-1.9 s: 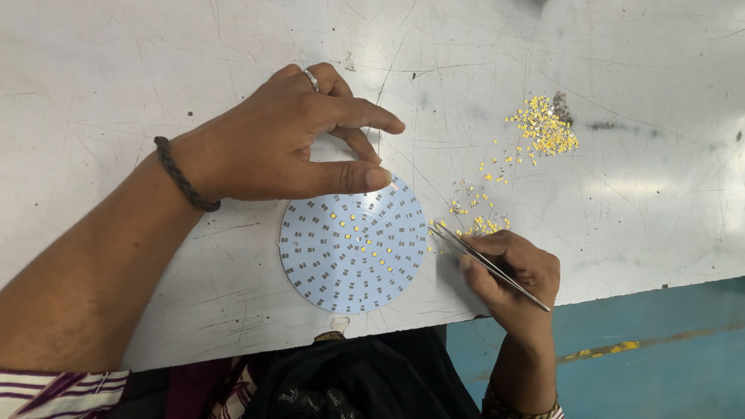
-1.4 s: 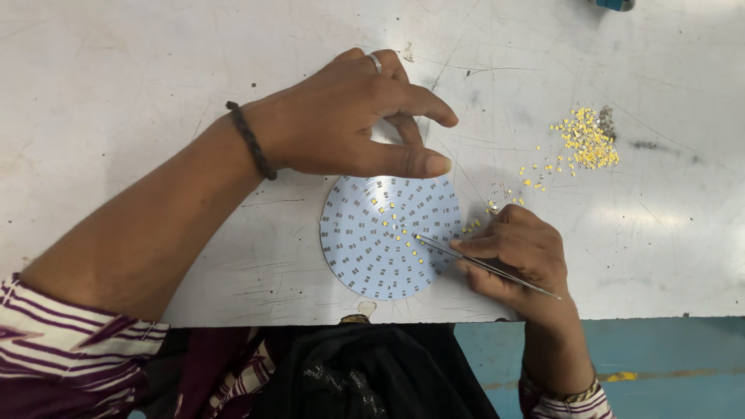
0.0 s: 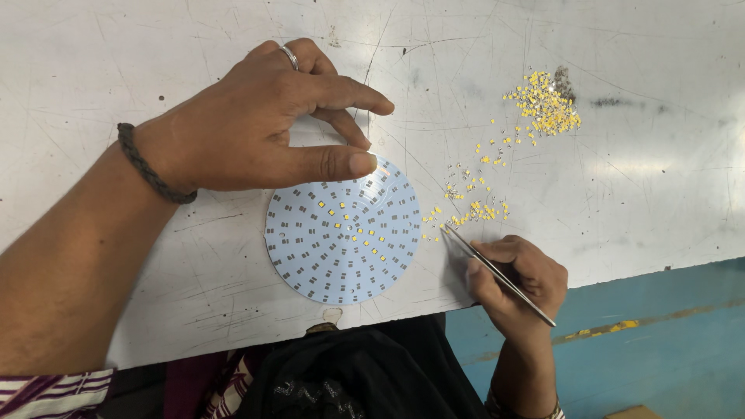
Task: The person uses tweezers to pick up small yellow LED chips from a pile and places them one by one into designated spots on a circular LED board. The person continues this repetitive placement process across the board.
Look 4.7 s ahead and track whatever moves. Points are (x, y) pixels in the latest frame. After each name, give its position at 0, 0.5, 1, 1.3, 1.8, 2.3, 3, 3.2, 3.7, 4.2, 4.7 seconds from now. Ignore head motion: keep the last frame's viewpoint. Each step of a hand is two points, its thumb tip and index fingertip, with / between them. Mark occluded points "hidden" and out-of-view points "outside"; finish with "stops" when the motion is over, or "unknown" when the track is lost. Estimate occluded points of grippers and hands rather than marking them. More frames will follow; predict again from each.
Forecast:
metal tweezers: (499, 276) (489, 278) (473, 273) (494, 272) (489, 272) (463, 273) (493, 263) (492, 261) (489, 266) (389, 262) (369, 248)
yellow LED chip: (442, 227) (417, 247) (400, 245) stops
yellow LED chip: hidden hidden hidden (426, 237) (423, 238) (386, 247) stops
yellow LED chip: hidden hidden hidden hidden hidden hidden (428, 220) (428, 219) (422, 223) (312, 223) (296, 199)
left hand: (366, 184)/(382, 116) (371, 179)/(379, 110) (368, 179)/(377, 111) (368, 179)/(380, 110) (371, 179)/(379, 110) (371, 176)/(378, 113) (371, 179)/(380, 113) (371, 181)/(378, 112) (370, 179)/(380, 115) (364, 179)/(367, 114) (365, 162)/(371, 113)
right hand: (474, 257)/(481, 248) (458, 267)/(464, 255) (443, 270)/(449, 257) (462, 260)/(472, 254) (459, 260)/(471, 252) (430, 268)/(437, 257) (464, 250)/(473, 244) (461, 248)/(471, 239) (456, 250)/(464, 242) (349, 242)/(357, 228) (335, 230)/(346, 221)

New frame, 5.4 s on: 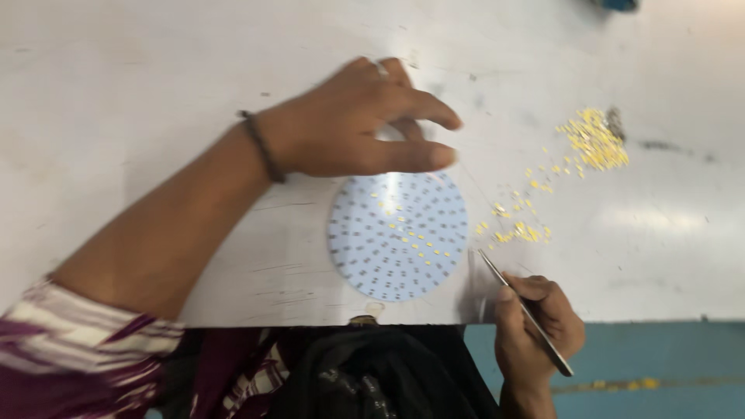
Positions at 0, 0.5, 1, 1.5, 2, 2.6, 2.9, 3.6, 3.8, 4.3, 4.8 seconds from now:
metal tweezers: (526, 313) (524, 305) (527, 306) (537, 302) (540, 302) (460, 250) (455, 246) (569, 303) (540, 299) (532, 281) (444, 254)
yellow LED chip: hidden (483, 245) (490, 243) (496, 241) (494, 243) (377, 224) (375, 221) (381, 218) stops
yellow LED chip: hidden hidden hidden hidden hidden hidden hidden hidden hidden (482, 224) (369, 217)
left hand: (445, 168)/(448, 127) (439, 164)/(448, 122) (441, 169)/(449, 123) (446, 169)/(453, 121) (446, 171)/(453, 124) (447, 171)/(443, 123) (447, 170)/(443, 125) (440, 176)/(443, 126) (436, 173)/(446, 129) (434, 182)/(444, 134) (441, 176)/(439, 127)
right hand: (506, 283)/(511, 279) (500, 280)/(513, 283) (505, 280)/(513, 280) (517, 276)/(525, 276) (516, 274)/(525, 271) (425, 252)/(426, 231) (424, 251)/(425, 228) (542, 268)/(545, 272) (521, 277)/(523, 275) (511, 266)/(518, 257) (415, 252)/(421, 236)

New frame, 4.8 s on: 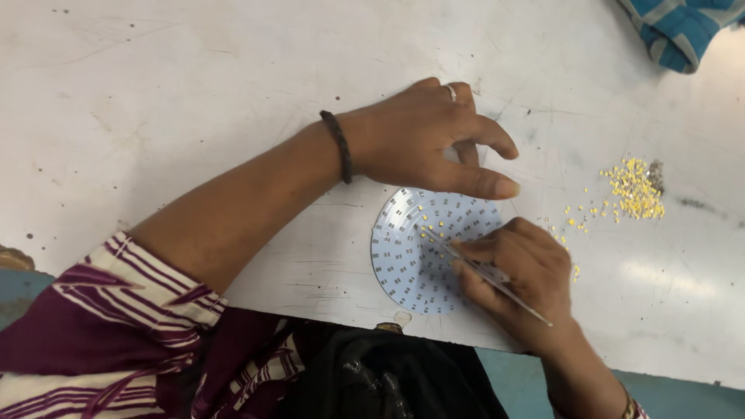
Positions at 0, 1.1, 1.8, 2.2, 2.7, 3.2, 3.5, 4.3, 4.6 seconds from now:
metal tweezers: (488, 276) (575, 327) (561, 315) (560, 314) (563, 317) (466, 266) (461, 266) (560, 316) (556, 312)
yellow LED chip: hidden hidden (519, 254) (520, 252) (518, 255) (406, 215) (405, 214) (415, 210) (415, 210)
left hand: (507, 199)/(502, 152) (492, 202)/(499, 158) (493, 210)/(506, 163) (490, 205)/(502, 163) (488, 206)/(495, 166) (493, 209)/(493, 163) (498, 210)/(495, 163) (496, 206)/(502, 165) (499, 207)/(502, 165)
right hand: (458, 270)/(468, 254) (557, 301)/(559, 299) (541, 289)/(547, 283) (542, 288)/(548, 283) (541, 292)/(546, 286) (436, 250)/(444, 239) (432, 249)/(443, 244) (542, 290)/(547, 287) (538, 287)/(544, 283)

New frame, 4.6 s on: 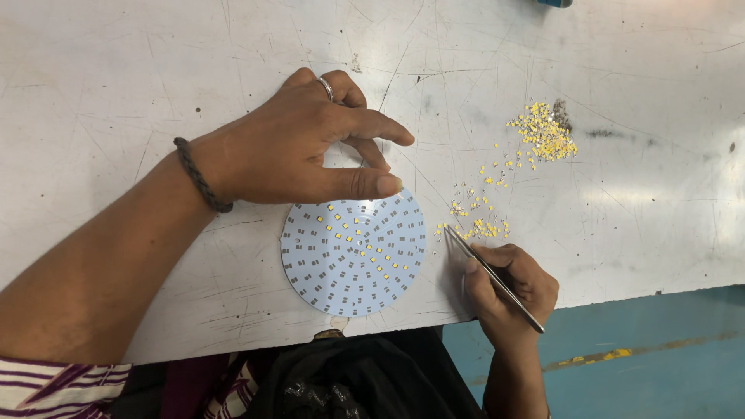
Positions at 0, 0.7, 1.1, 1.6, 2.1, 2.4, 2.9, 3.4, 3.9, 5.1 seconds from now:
metal tweezers: (494, 279) (520, 281) (545, 250) (394, 269) (404, 256) (401, 256) (517, 289) (490, 279) (431, 313) (488, 298)
yellow LED chip: (445, 226) hidden hidden (324, 231) (330, 233) (327, 235) hidden hidden hidden hidden
yellow LED chip: hidden hidden hidden hidden hidden hidden hidden (440, 224) (373, 258) (319, 233)
left hand: (395, 199)/(402, 147) (387, 199)/(394, 150) (396, 187)/(409, 140) (400, 193)/(399, 142) (409, 192)/(405, 144) (409, 193)/(404, 145) (393, 192)/(401, 142) (394, 198)/(403, 146) (391, 196)/(394, 140) (392, 184)/(401, 135)
right hand: (473, 258)/(479, 252) (501, 262)/(496, 260) (565, 259)/(549, 262) (366, 261)/(371, 250) (374, 262)/(374, 239) (370, 263)/(370, 240) (491, 261)/(494, 260) (468, 260)/(475, 252) (407, 293)/(414, 286) (464, 275)/(469, 272)

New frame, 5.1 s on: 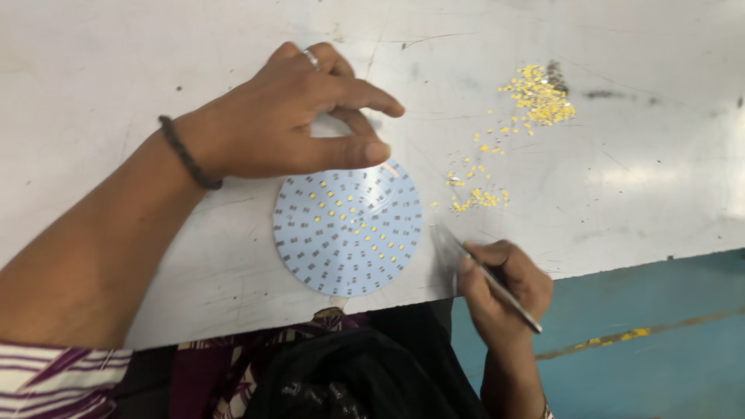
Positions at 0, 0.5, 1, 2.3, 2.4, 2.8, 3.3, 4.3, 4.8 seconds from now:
metal tweezers: (491, 279) (488, 258) (481, 272) (374, 254) (373, 254) (419, 267) (451, 224) (485, 299) (524, 256)
yellow LED chip: (434, 205) (436, 206) (421, 224) (324, 193) (325, 192) hidden hidden hidden hidden
left hand: (384, 162)/(393, 115) (380, 165)/(392, 119) (380, 166)/(389, 114) (371, 159)/(377, 108) (371, 159)/(377, 108) (369, 148)/(375, 100) (382, 99)/(377, 87) (362, 145)/(380, 102) (375, 159)/(389, 111)
right hand: (466, 258)/(470, 254) (466, 240)/(474, 231) (455, 252)/(460, 243) (345, 230)/(355, 228) (343, 231)/(355, 227) (397, 244)/(405, 238) (430, 199)/(449, 199) (466, 286)/(478, 276) (512, 235)/(519, 235)

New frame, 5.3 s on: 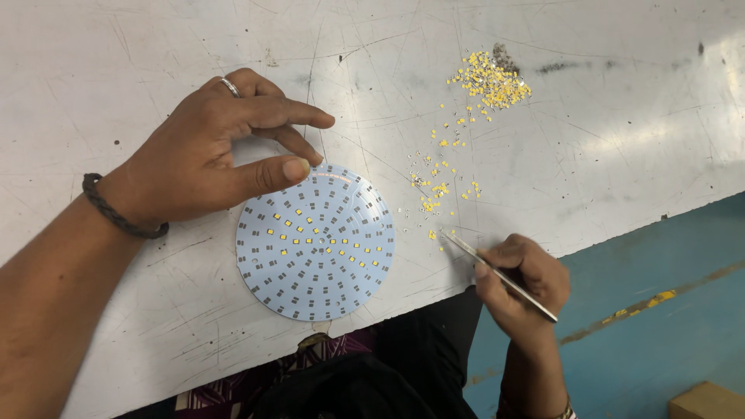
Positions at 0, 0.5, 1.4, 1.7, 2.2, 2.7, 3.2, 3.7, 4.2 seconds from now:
metal tweezers: (499, 277) (509, 259) (513, 258) (446, 291) (469, 258) (465, 261) (499, 252) stops
yellow LED chip: hidden (453, 218) (452, 215) (371, 262) (388, 254) (383, 257) stops
left hand: (305, 184)/(323, 132) (310, 187)/(327, 132) (310, 180)/(328, 130) (310, 180)/(322, 128) (317, 172)/(326, 126) (321, 171)/(327, 126) (308, 178)/(325, 127) stops
right hand: (478, 257)/(488, 261) (487, 249)/(500, 241) (492, 246)/(499, 241) (427, 288)/(436, 281) (450, 263)/(451, 253) (447, 266)/(449, 256) (477, 252)/(484, 242) stops

